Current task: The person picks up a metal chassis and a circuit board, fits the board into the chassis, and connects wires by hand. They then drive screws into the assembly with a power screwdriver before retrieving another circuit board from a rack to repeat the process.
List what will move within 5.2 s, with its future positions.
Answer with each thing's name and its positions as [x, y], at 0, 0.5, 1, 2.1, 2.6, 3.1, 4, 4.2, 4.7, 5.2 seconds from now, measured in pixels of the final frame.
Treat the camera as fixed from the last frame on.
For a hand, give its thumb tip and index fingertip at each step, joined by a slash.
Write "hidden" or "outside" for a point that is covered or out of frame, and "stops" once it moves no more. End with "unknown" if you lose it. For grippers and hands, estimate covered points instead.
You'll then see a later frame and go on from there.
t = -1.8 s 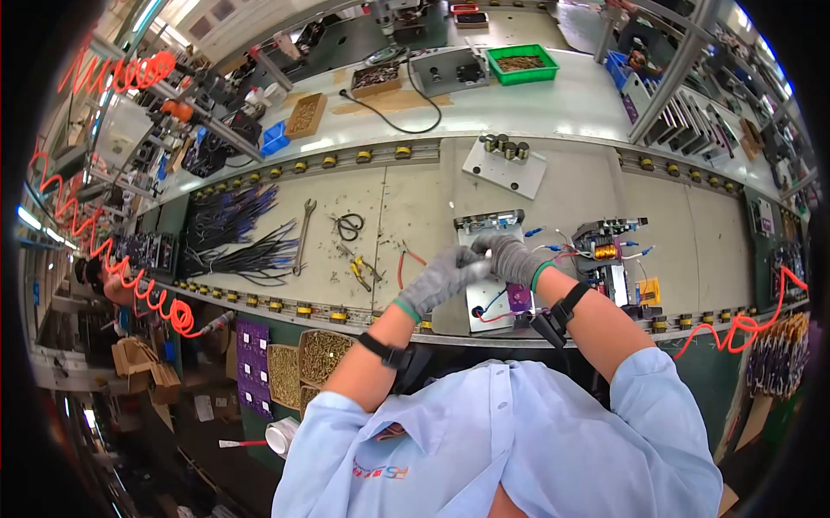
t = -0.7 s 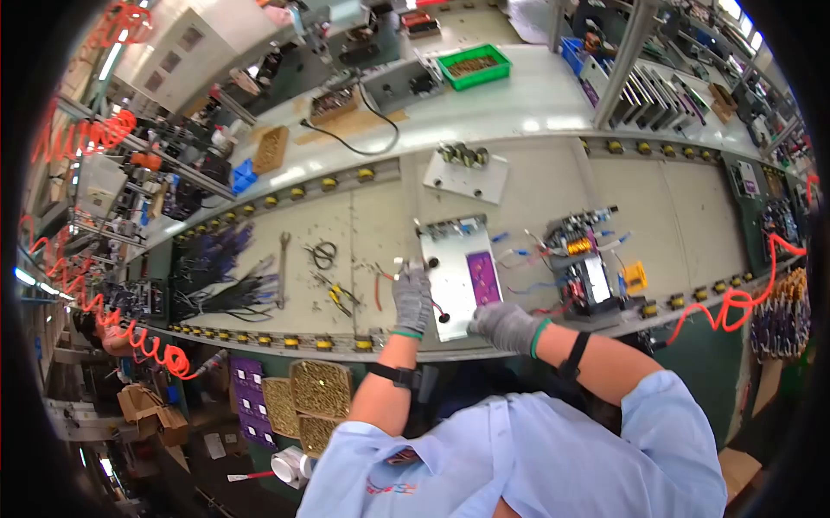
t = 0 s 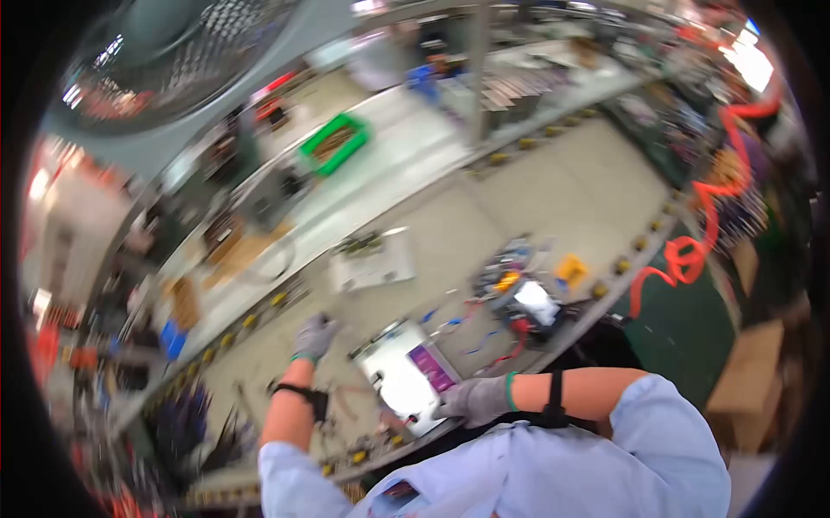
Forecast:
metal plate with purple circuit board and capacitors: [372, 262] [369, 263] [287, 360] [518, 288] [527, 293] [524, 285] [535, 299] [539, 301] [534, 299] [530, 305]
left hand: [334, 324]/[327, 323] [367, 286]/[367, 280] [291, 378]/[263, 365] [521, 281]/[511, 279] [523, 289]/[513, 290] [532, 298]/[512, 290] [533, 325]/[517, 314] [524, 331]/[516, 319] [516, 254]/[501, 250] [517, 248]/[505, 246]
right hand: [464, 423]/[439, 418] [577, 293]/[585, 273] [561, 305]/[558, 305] [574, 300]/[563, 301] [586, 311]/[568, 302] [581, 314]/[562, 307] [583, 283]/[574, 268] [562, 259]/[546, 252] [549, 252]/[536, 254] [540, 266]/[531, 261]

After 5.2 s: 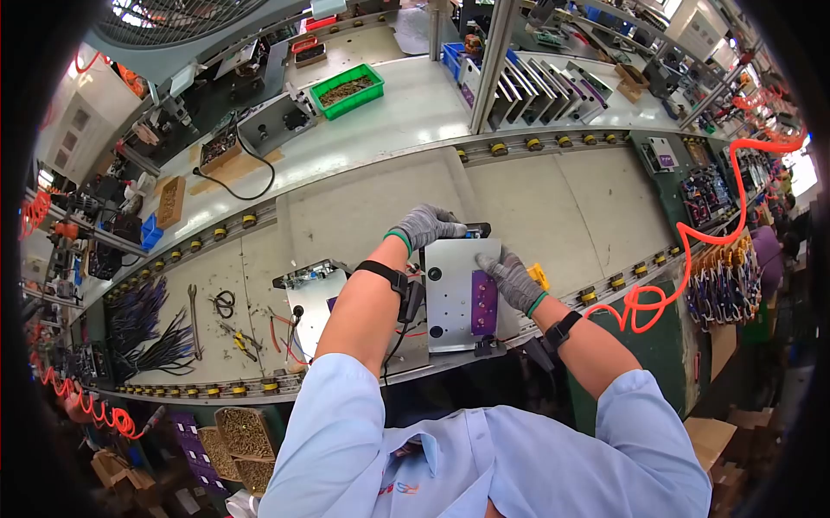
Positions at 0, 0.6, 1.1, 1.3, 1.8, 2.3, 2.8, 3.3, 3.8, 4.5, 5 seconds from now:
left hand: [464, 231]/[456, 227] [460, 231]/[453, 227] [464, 238]/[458, 233] [464, 247]/[458, 245] [448, 260]/[434, 239] [454, 332]/[441, 333] [466, 325]/[461, 335] [421, 329]/[428, 336] [424, 325]/[429, 329] [419, 339]/[427, 338] [453, 340]/[451, 326]
right hand: [479, 256]/[477, 250] [475, 245]/[474, 247] [462, 262]/[467, 260] [467, 257]/[466, 257] [476, 358]/[469, 339] [495, 350]/[492, 347] [495, 347]/[489, 343] [437, 328]/[432, 320] [426, 330]/[429, 319] [422, 299]/[420, 295] [433, 349]/[432, 328]

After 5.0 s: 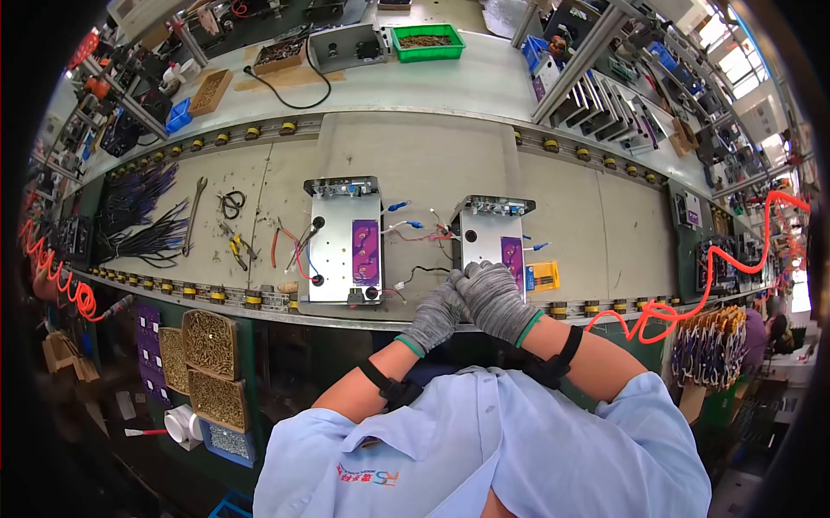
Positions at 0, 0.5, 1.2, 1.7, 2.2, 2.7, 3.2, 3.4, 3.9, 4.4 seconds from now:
left hand: [465, 303]/[466, 288] [466, 304]/[465, 302] [465, 308]/[464, 301] [454, 299]/[449, 290] [460, 306]/[466, 297] [460, 305]/[466, 292] [460, 281]/[464, 290] [460, 285]/[451, 284] [468, 289]/[458, 280] [518, 297]/[512, 303]
right hand: [454, 298]/[459, 277] [469, 302]/[461, 293] [471, 302]/[485, 299] [487, 312]/[498, 300] [486, 312]/[485, 290] [480, 316]/[481, 295] [475, 306]/[478, 294] [469, 299]/[473, 289] [513, 289]/[515, 282] [503, 321]/[504, 314]

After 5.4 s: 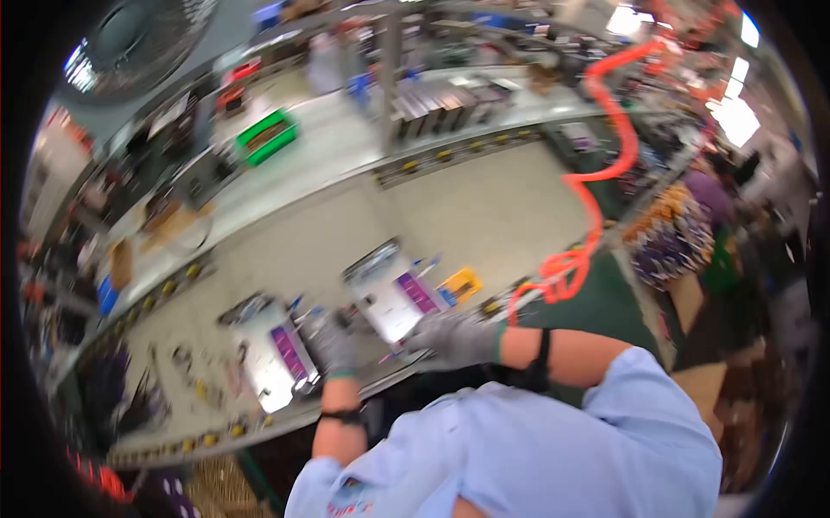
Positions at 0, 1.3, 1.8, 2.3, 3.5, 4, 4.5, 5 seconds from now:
left hand: [326, 310]/[336, 313] [354, 308]/[356, 309] [364, 307]/[367, 302] [365, 308]/[366, 306] [341, 296]/[346, 285] [351, 308]/[355, 307] [359, 310]/[361, 311] [372, 290]/[375, 298]
right hand: [419, 365]/[407, 354] [390, 321]/[392, 308] [390, 327]/[391, 306] [390, 329]/[388, 307] [347, 311]/[348, 300] [363, 292]/[366, 287] [382, 323]/[387, 319] [378, 327]/[376, 321]

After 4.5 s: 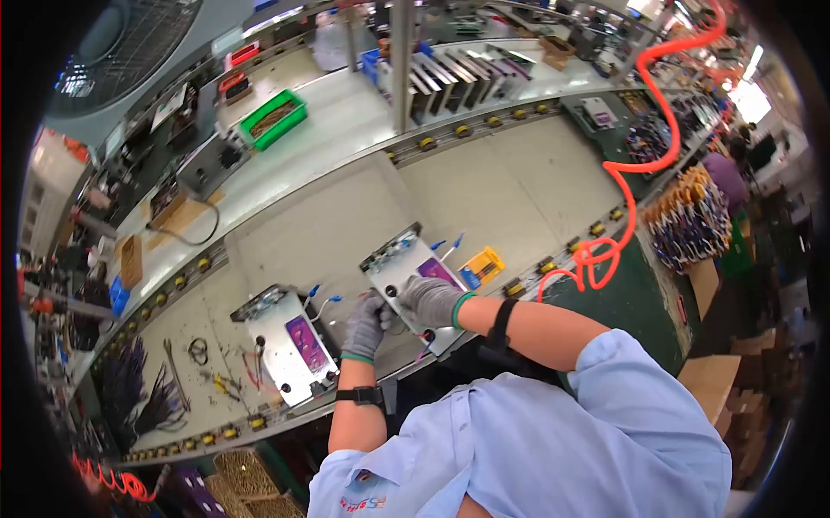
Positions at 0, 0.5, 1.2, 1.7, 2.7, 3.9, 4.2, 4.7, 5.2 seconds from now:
left hand: [380, 298]/[382, 298] [393, 276]/[396, 284] [366, 305]/[381, 311] [361, 304]/[368, 302] [362, 305]/[352, 299] [378, 299]/[376, 296] [370, 304]/[380, 300] [371, 308]/[377, 291] [382, 296]/[389, 289]
right hand: [405, 311]/[409, 306] [401, 314]/[398, 307] [414, 309]/[410, 301] [419, 328]/[413, 311] [414, 323]/[406, 313] stops

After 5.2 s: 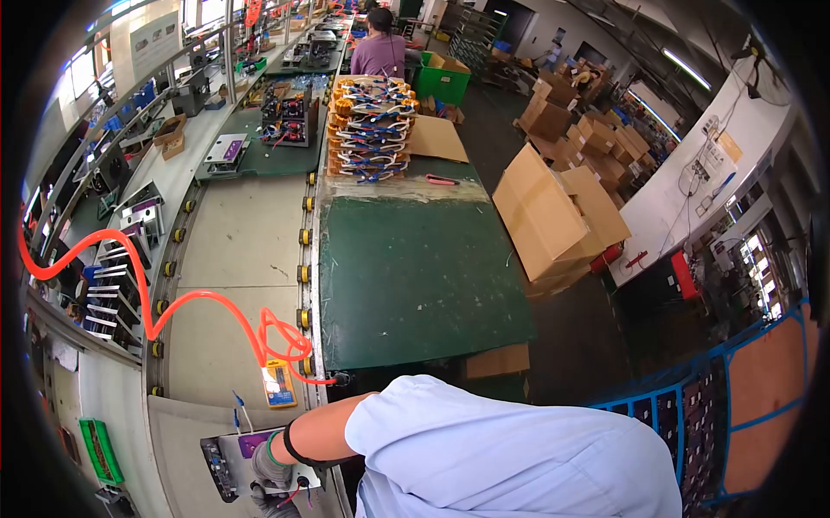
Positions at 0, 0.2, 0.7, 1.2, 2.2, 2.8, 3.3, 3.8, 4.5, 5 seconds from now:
left hand: [259, 494]/[256, 483] [255, 494]/[253, 482] [260, 495]/[258, 485] [261, 495]/[259, 487] [261, 498]/[259, 495] [256, 493]/[259, 490] [248, 486]/[257, 487] [243, 484]/[248, 478] [303, 487]/[284, 476] [275, 487]/[256, 484]

